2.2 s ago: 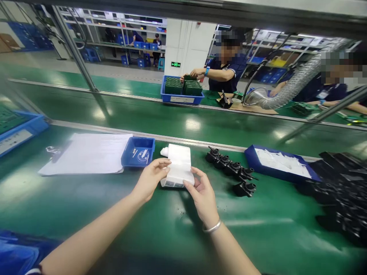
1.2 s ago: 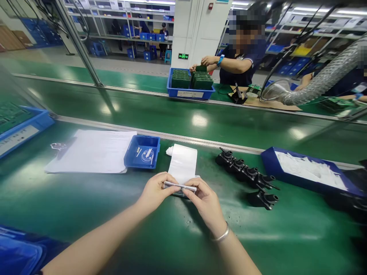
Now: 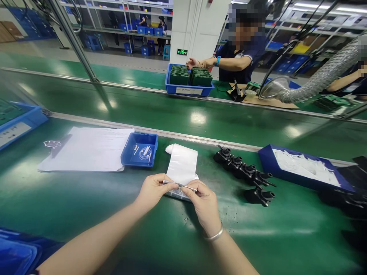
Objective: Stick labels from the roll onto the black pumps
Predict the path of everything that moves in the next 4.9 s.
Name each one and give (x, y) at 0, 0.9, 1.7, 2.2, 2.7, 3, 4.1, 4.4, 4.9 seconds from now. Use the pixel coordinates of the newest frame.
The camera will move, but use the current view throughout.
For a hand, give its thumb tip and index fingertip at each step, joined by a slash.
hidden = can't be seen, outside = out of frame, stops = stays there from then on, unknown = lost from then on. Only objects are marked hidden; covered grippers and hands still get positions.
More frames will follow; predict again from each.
black pump: (259, 196) (259, 196) (259, 196) (259, 196) (259, 196) (259, 196) (259, 196) (260, 198) (232, 221)
small silver label: hidden hidden hidden hidden hidden hidden (269, 242) (298, 262) (264, 250)
small silver label: hidden hidden hidden (180, 208) (179, 212) (177, 214) hidden hidden outside
left hand: (178, 185)/(174, 187) (175, 179)/(175, 184) (176, 179)/(175, 181) (175, 181)/(175, 183) (173, 178)/(176, 186) (175, 182)/(177, 185) unknown
right hand: (183, 188)/(185, 195) (185, 184)/(185, 188) (196, 184)/(196, 178) (182, 182)/(186, 173) (183, 185)/(184, 175) (177, 178)/(176, 179) (282, 248)/(268, 242) (312, 269)/(293, 260) (274, 252)/(265, 254)

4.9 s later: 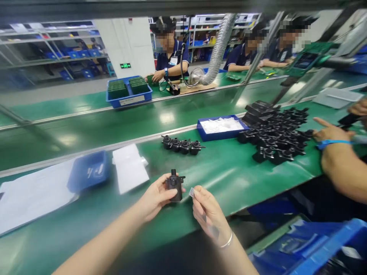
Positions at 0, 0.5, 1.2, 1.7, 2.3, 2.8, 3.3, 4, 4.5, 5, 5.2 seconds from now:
black pump: (174, 186) (163, 190) (164, 191) (165, 193) (165, 193) (165, 192) (160, 190) (161, 185) (293, 260) hidden hidden
small silver label: (192, 192) (175, 196) (169, 198) (164, 200) (164, 201) (165, 201) (160, 197) (161, 193) hidden hidden hidden
small silver label: (213, 231) (195, 232) (190, 232) (186, 233) (184, 233) (184, 233) (184, 215) (202, 227) (203, 226) (205, 225) (209, 226)
left hand: (177, 190)/(177, 174) (165, 193)/(164, 180) (160, 188)/(166, 180) (160, 188)/(165, 179) (161, 189)/(165, 180) (163, 192)/(165, 180) (164, 192)/(161, 177) (158, 183)/(162, 179) outside/(313, 245) (239, 179)/(246, 167) (201, 153)/(204, 140)
right hand: (195, 190)/(195, 195) (177, 193)/(179, 200) (171, 194)/(175, 204) (167, 196)/(172, 204) (167, 196)/(173, 205) (167, 196)/(173, 204) (178, 189)/(179, 192) (187, 191)/(185, 191) unknown

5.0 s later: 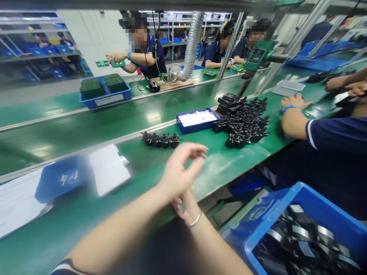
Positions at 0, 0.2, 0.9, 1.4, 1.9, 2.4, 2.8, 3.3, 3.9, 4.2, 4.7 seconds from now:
black pump: (174, 141) (175, 139) (156, 184) (151, 188) (153, 189) (153, 189) (152, 189) (151, 189) (143, 188) (147, 183) hidden
small silver label: hidden hidden (173, 190) (150, 197) (148, 197) (148, 197) (149, 198) (148, 198) (140, 195) (144, 189) hidden
small silver label: (182, 208) (185, 208) (176, 215) (168, 221) (165, 218) (164, 218) (164, 218) (165, 219) (175, 216) (181, 210) (171, 187)
left hand: (202, 160)/(207, 149) (179, 145)/(181, 132) (155, 180)/(159, 170) (144, 185)/(151, 177) (145, 186)/(151, 178) (146, 186)/(152, 178) (147, 188)/(151, 178) (148, 190)/(151, 179) (149, 194)/(146, 183) (146, 178)/(151, 182) unknown
right hand: (172, 178)/(171, 176) (175, 177)/(174, 174) (174, 188)/(177, 183) (153, 193)/(159, 192) (149, 193)/(157, 192) (149, 192)/(158, 191) (149, 192)/(158, 191) (149, 194)/(157, 192) (167, 184)/(171, 183) (175, 181)/(176, 182) (179, 183)/(181, 180)

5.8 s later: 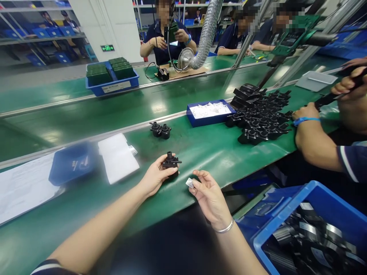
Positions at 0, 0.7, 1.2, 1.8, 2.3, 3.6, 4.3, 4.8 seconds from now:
black pump: (170, 164) (159, 183) (166, 183) (167, 183) (167, 183) (165, 182) (165, 182) (160, 179)
small silver label: (190, 183) (177, 191) (168, 194) (165, 193) (165, 193) (165, 192) (166, 192) (160, 187)
left hand: (177, 169)/(174, 156) (156, 176)/(172, 179) (162, 180)/(167, 174) (161, 179)/(167, 174) (162, 180)/(167, 174) (164, 182)/(167, 174) (167, 188)/(167, 173) (165, 182)/(162, 172)
right hand: (194, 181)/(199, 174) (180, 189)/(184, 179) (172, 191)/(176, 182) (168, 189)/(174, 181) (168, 190)/(174, 181) (168, 188)/(174, 182) (169, 187)/(175, 182) (184, 183)/(187, 182)

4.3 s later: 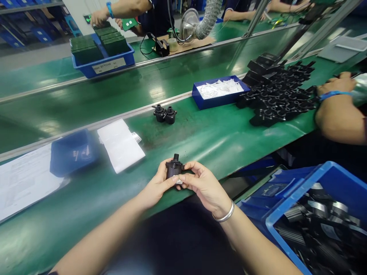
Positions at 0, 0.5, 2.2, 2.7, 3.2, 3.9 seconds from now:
white label strip: (120, 145) (120, 145) (120, 145) (120, 145) (127, 145) (131, 145)
small silver label: (178, 180) (170, 175) hidden hidden hidden hidden
left hand: (178, 176)/(176, 160) (177, 171)/(171, 159) (229, 206)/(240, 194) (129, 170)/(119, 154) (125, 160)/(124, 149) (130, 164)/(130, 159)
right hand: (181, 176)/(186, 169) (197, 170)/(199, 168) (198, 177)/(191, 175) (148, 165)/(141, 151) (132, 150)/(133, 144) (136, 162)/(139, 160)

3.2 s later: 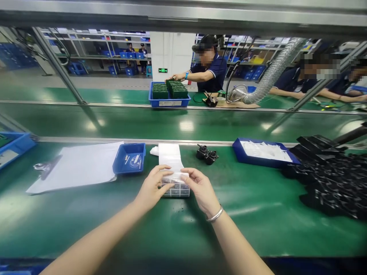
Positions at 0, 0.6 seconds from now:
left hand: (171, 184)/(173, 174) (168, 188)/(167, 183)
right hand: (182, 179)/(181, 173) (177, 190)/(178, 188)

